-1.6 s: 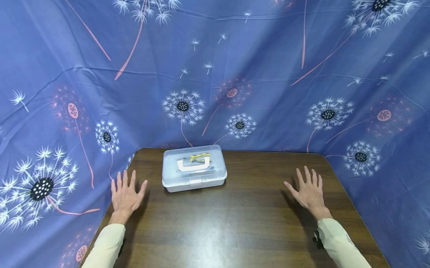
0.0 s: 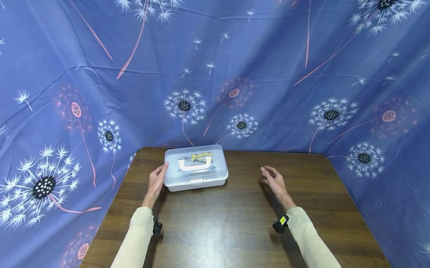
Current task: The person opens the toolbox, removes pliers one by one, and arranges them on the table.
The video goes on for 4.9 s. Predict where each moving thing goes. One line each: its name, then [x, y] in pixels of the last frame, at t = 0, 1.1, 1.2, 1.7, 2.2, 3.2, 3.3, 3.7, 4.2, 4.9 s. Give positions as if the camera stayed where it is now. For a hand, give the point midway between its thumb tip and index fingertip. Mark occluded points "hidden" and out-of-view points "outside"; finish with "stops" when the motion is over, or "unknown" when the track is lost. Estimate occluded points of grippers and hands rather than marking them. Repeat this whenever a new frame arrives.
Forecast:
translucent white plastic toolbox: [196, 168] [216, 171] [218, 171] [223, 174] [228, 181] [232, 195] stops
yellow and black needle-nose pliers: [198, 156] [217, 159] [219, 160] [225, 163] [229, 170] [234, 183] stops
left hand: [168, 165] [190, 166] [192, 167] [197, 169] [200, 175] [202, 189] [202, 190] [202, 190] [202, 185] [204, 179]
right hand: [269, 168] [253, 166] [253, 166] [257, 169] [263, 178] [271, 193] [271, 194] [276, 199] [275, 221] [240, 224]

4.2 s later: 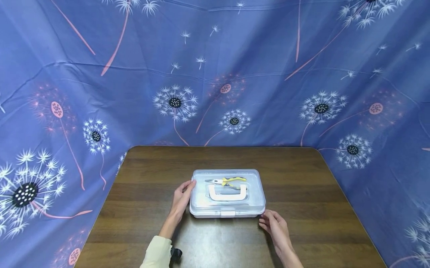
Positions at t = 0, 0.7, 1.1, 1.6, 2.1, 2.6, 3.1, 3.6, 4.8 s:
right hand: [269, 215] [235, 220] [231, 218] [232, 226] [234, 227] [236, 226] [266, 211] [268, 208] [265, 150]

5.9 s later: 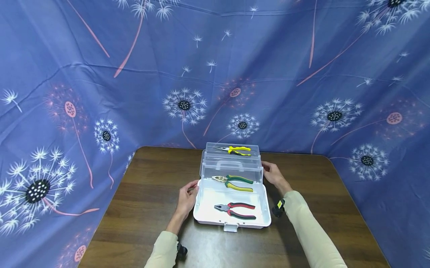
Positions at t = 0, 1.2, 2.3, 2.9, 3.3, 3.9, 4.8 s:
yellow and black needle-nose pliers: [234, 150] [231, 150] [230, 151] [230, 150] [229, 151] [237, 143] [276, 161]
right hand: [265, 167] [241, 150] [238, 151] [237, 151] [236, 153] [245, 141] [283, 161]

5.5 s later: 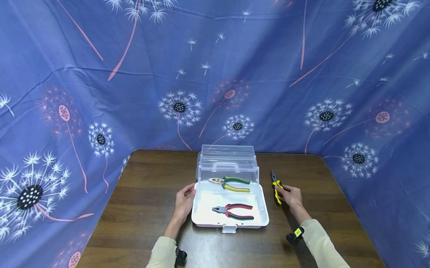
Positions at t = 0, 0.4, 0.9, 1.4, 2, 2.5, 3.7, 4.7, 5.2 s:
green and yellow pliers: [227, 182] [227, 182] [227, 182] [227, 182] [227, 182] [227, 182] [225, 182] [260, 172] [283, 179]
right hand: [283, 188] [287, 190] [284, 185] [271, 176] [244, 180] [233, 183] [224, 186] [263, 169] [288, 176]

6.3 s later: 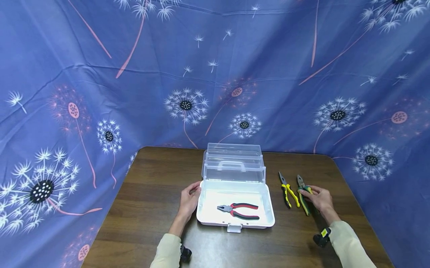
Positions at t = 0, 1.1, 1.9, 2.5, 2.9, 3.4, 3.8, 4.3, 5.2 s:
red and black pliers: [235, 210] [235, 210] [235, 210] [235, 210] [235, 209] [235, 210] [233, 213] [235, 208] [275, 193]
right hand: [311, 191] [310, 188] [275, 195] [251, 206] [244, 209] [240, 215] [235, 218] [236, 215] [278, 192]

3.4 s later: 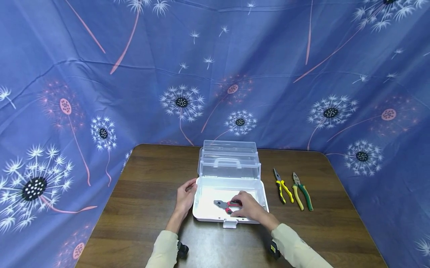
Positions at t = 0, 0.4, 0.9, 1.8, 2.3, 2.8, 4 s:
red and black pliers: [230, 206] [228, 209] [231, 205] [270, 189] [299, 189] [315, 189] [319, 197]
right hand: [236, 211] [231, 214] [232, 211] [273, 188] [304, 186] [319, 186] [327, 195]

